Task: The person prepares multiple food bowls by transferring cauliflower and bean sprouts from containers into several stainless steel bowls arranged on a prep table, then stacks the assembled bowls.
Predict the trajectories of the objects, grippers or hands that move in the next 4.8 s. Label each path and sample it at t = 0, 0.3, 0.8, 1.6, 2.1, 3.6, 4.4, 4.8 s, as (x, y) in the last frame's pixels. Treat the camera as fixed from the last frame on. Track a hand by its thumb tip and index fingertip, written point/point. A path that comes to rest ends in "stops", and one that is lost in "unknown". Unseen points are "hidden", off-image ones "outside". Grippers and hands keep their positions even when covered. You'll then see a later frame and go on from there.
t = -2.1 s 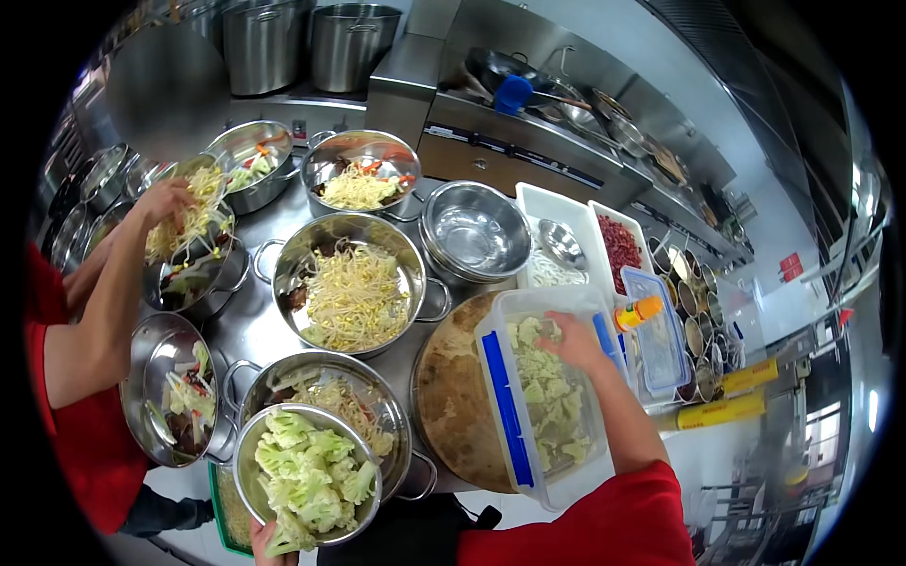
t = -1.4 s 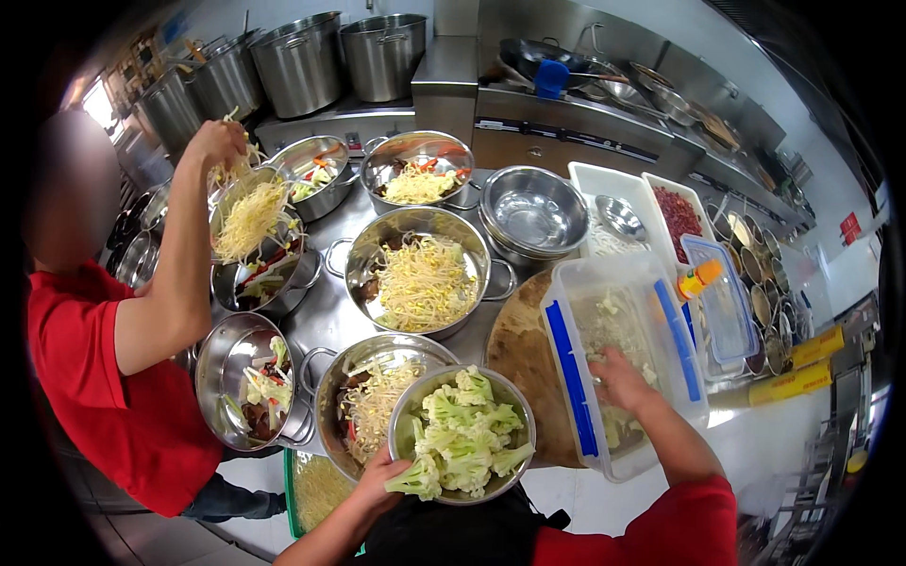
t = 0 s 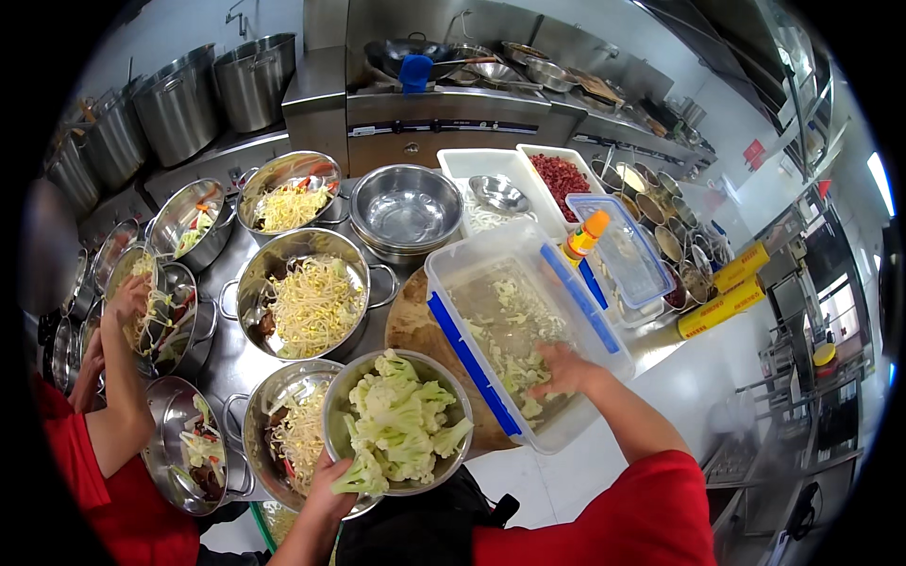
small steel bowl of cauliflower: (398, 423) (391, 422) (408, 420) (412, 408) (379, 418) (402, 406) (394, 394) (367, 407)
handful of cauliflower florets: (535, 379) (514, 386) (518, 369) hidden hidden hidden hidden hidden
handful of cauliflower florets: hidden hidden hidden hidden (510, 386) (500, 346) hidden hidden
left hand: (357, 459)/(354, 427) (349, 458)/(345, 429) (365, 453)/(364, 423) (368, 447)/(365, 412) (338, 455)/(335, 425) (357, 439)/(355, 407) (349, 433)/(346, 401) (329, 445)/(324, 412)
right hand: (534, 394)/(538, 344) (511, 431)/(495, 396) (521, 393)/(503, 367) (512, 319)/(520, 287) (520, 396)/(494, 369) (492, 367)/(485, 343) (477, 337)/(470, 315) (509, 374)/(501, 366)

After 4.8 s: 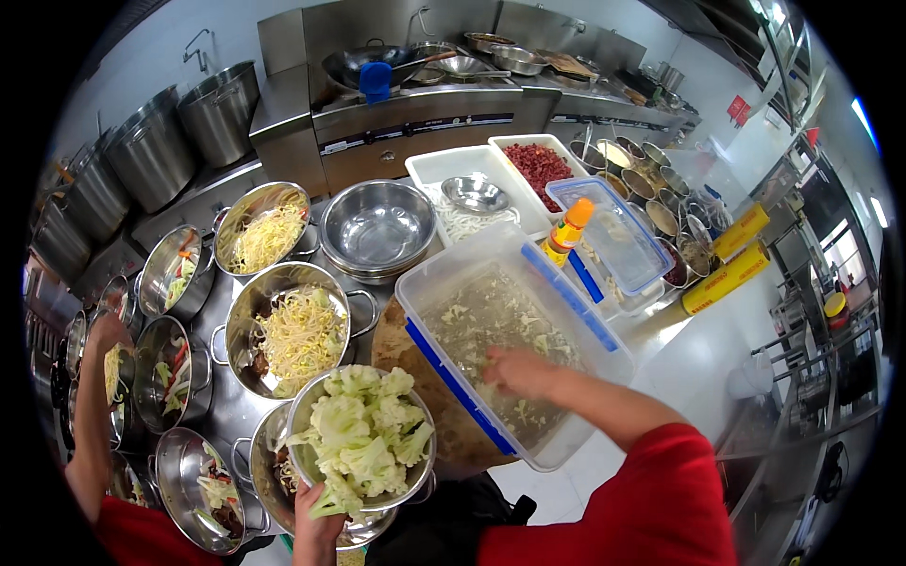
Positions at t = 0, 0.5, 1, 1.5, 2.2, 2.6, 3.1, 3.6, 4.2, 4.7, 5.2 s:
small steel bowl of cauliflower: (361, 439) (368, 434) (378, 430) (361, 444) (310, 504) (308, 548) outside outside outside (237, 538) outside
single cauliflower floret: hidden hidden hidden (453, 467) (432, 428) hidden hidden hidden hidden hidden hidden
left hand: (329, 481)/(320, 449) (335, 473)/(327, 442) (347, 472)/(339, 442) (333, 492)/(323, 465) (307, 551)/(292, 530) outside outside outside outside outside/(245, 560) outside
right hand: (502, 385)/(494, 378) (504, 372)/(491, 357) (461, 373)/(436, 344) (530, 323)/(520, 314) (426, 445)/(415, 435) (463, 480)/(452, 470) (463, 475)/(455, 468) outside outside (217, 565)/(197, 553) outside

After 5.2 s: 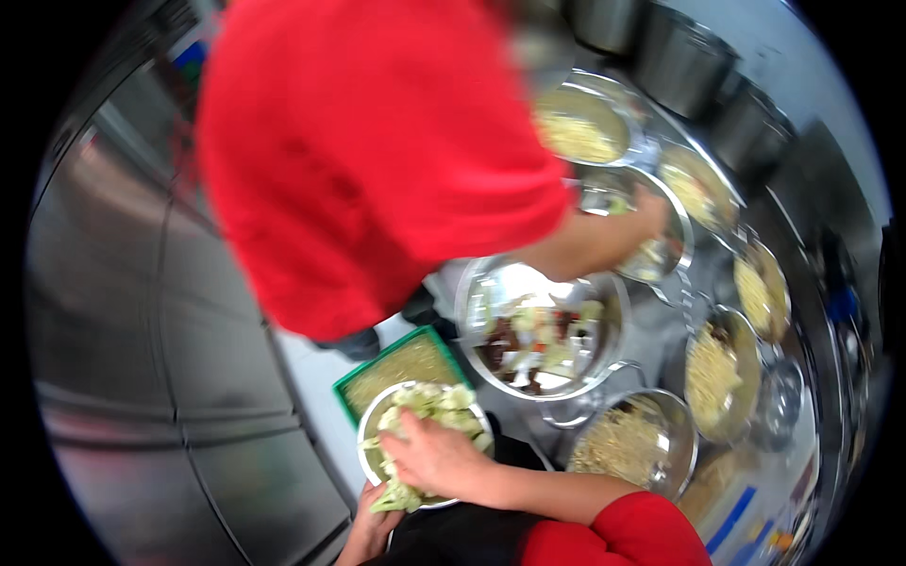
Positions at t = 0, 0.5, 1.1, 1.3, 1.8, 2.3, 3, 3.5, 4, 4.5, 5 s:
small steel bowl of cauliflower: (423, 444) (336, 471) (252, 415) (241, 372) (213, 283) (223, 230) (298, 118) (346, 65) (333, 63) (320, 70) (298, 87)
handful of cauliflower florets: hidden hidden hidden hidden hidden hidden (290, 85) (399, 40) (460, 54) (511, 38) hidden
left hand: (392, 476)/(393, 455) (318, 501)/(320, 482) (236, 438)/(242, 424) (224, 395)/(230, 382) (197, 300)/(206, 288) (202, 242)/(212, 233) (279, 121)/(293, 119) (325, 64)/(336, 67) (311, 61)/(321, 63) (300, 69)/(306, 73) (274, 88)/(281, 90)
right hand: (404, 464)/(391, 435) (300, 489)/(286, 467) (221, 422)/(212, 402) (208, 376)/(202, 356) (184, 278)/(184, 258) (201, 220)/(203, 204) (286, 89)/(294, 78) (398, 32)/(414, 33) (465, 46)/(472, 48) (519, 25)/(520, 34) (342, 38)/(345, 39)

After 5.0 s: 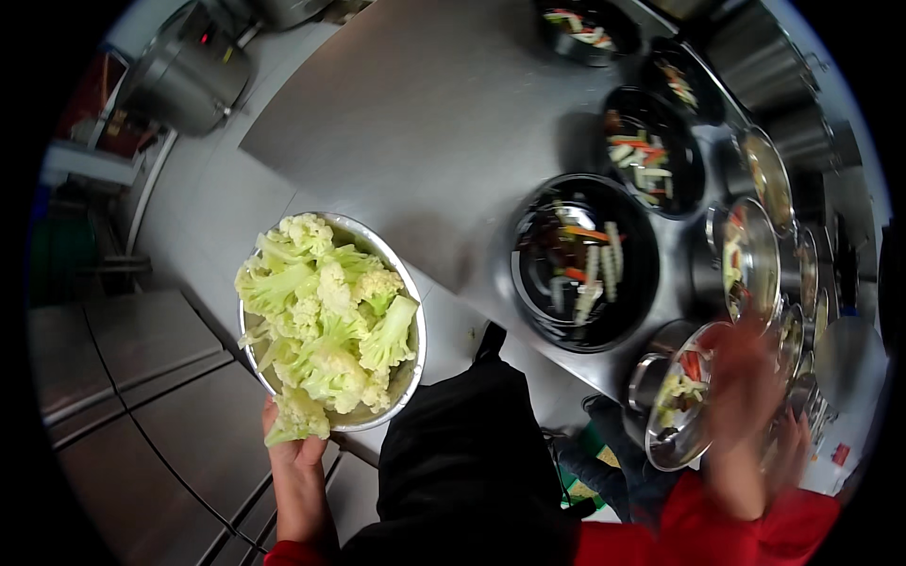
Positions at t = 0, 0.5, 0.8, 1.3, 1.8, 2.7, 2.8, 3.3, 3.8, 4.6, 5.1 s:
small steel bowl of cauliflower: (331, 323) (310, 374) (320, 367) (336, 311) (313, 340) (585, 255) (604, 250) (677, 239) (694, 240) (554, 209) (513, 232)
small cauliflower floret: hidden (479, 333) (465, 319) (455, 344) (416, 443) (861, 239) hidden hidden hidden hidden hidden
handful of cauliflower florets: hidden hidden hidden hidden hidden hidden hidden hidden (647, 244) (636, 153) (644, 162)
left hand: (282, 388)/(289, 360) (292, 404)/(290, 395) (294, 393)/(299, 384) (309, 352)/(303, 337) (296, 366)/(303, 339) (541, 275)/(541, 259) (568, 276)/(564, 254) (645, 233)/(652, 237) (676, 239)/(669, 228) (520, 270)/(508, 210) (447, 265)/(463, 213)
right hand: (706, 343)/(699, 324) (483, 351)/(484, 350) (468, 326)/(471, 321) (339, 380)/(330, 375) (413, 455)/(390, 421) (839, 251)/(851, 245) (806, 274)/(821, 249) (708, 298)/(708, 269) (777, 254)/(782, 229) (712, 204)/(721, 175) (545, 223)/(540, 184)

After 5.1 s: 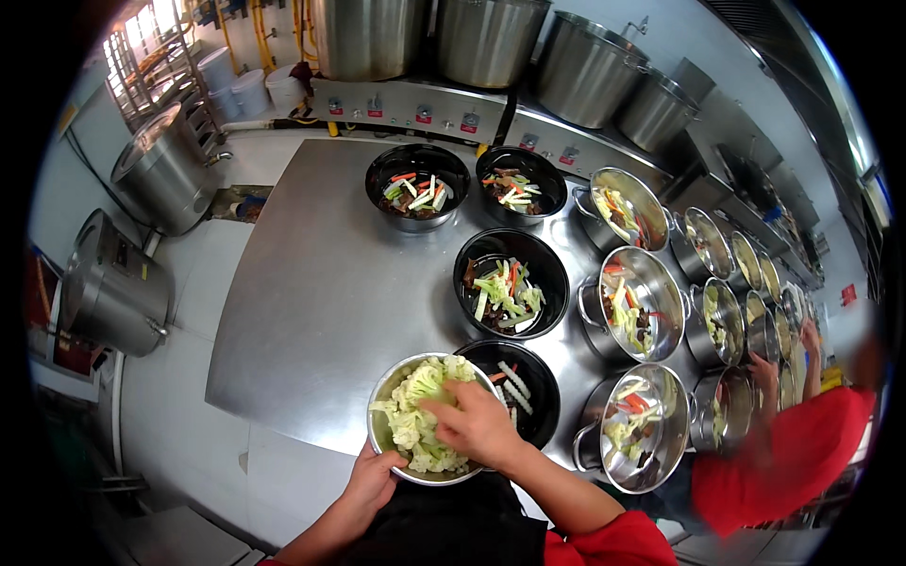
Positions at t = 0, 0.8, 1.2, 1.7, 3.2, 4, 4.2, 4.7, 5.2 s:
small steel bowl of cauliflower: (433, 419) (339, 400) (336, 387) (357, 380) (379, 372) (418, 310) (425, 305) (461, 264) (439, 279)
handful of cauliflower florets: (442, 403) (517, 404) (507, 401) (500, 402) stops
handful of cauliflower florets: hidden hidden hidden hidden hidden hidden (397, 316) (462, 218) (521, 197)
left hand: (403, 463)/(395, 421) (307, 438)/(310, 401) (302, 431)/(303, 394) (321, 423)/(324, 386) (341, 412)/(343, 371) (383, 346)/(385, 314) (388, 337)/(389, 303) (424, 290)/(425, 266) (404, 308)/(405, 280)
right hand: (445, 419)/(427, 403) (538, 382)/(537, 374) (524, 403)/(523, 389) (519, 418)/(510, 405) (542, 303)/(550, 303) (393, 327)/(375, 278) (393, 320)/(378, 276) (470, 201)/(470, 184) (507, 190)/(516, 178)

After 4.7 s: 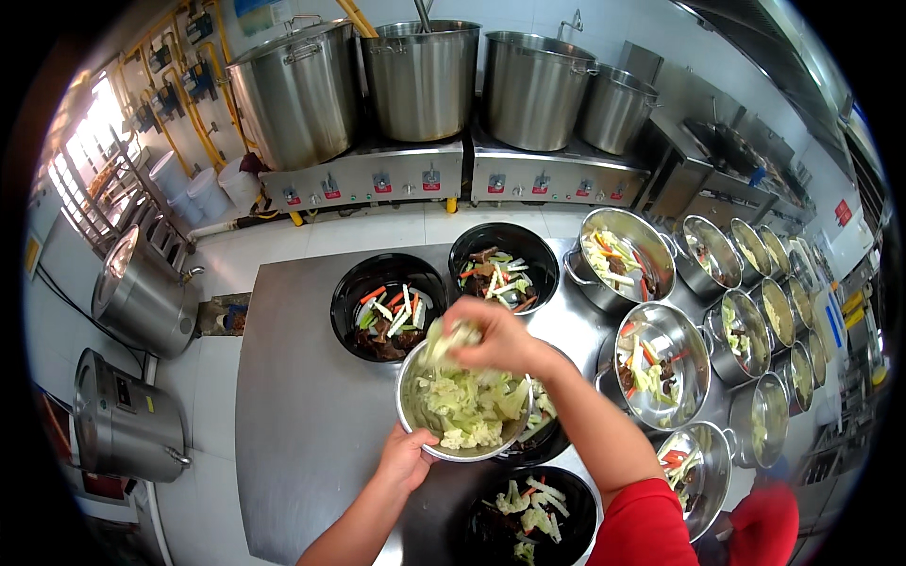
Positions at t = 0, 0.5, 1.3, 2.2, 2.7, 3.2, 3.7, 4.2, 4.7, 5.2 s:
small steel bowl of cauliflower: (464, 398) (445, 416) (391, 421) (405, 442) (400, 469) (399, 474) (446, 538) outside outside hidden
handful of cauliflower florets: (452, 340) (510, 284) stops
handful of cauliflower florets: hidden hidden (386, 431) (390, 300) (399, 309) (398, 319) stops
left hand: (433, 440)/(426, 408) (417, 460)/(410, 425) (374, 470)/(366, 435) (387, 487)/(380, 458) (382, 512)/(375, 482) (380, 519)/(371, 485) outside/(413, 534) outside outside outside
right hand: (456, 355)/(450, 333) (494, 308)/(501, 286) (400, 464)/(372, 445) (395, 302)/(387, 286) (407, 300)/(404, 293) (415, 491)/(392, 470) outside/(514, 544) outside outside unknown

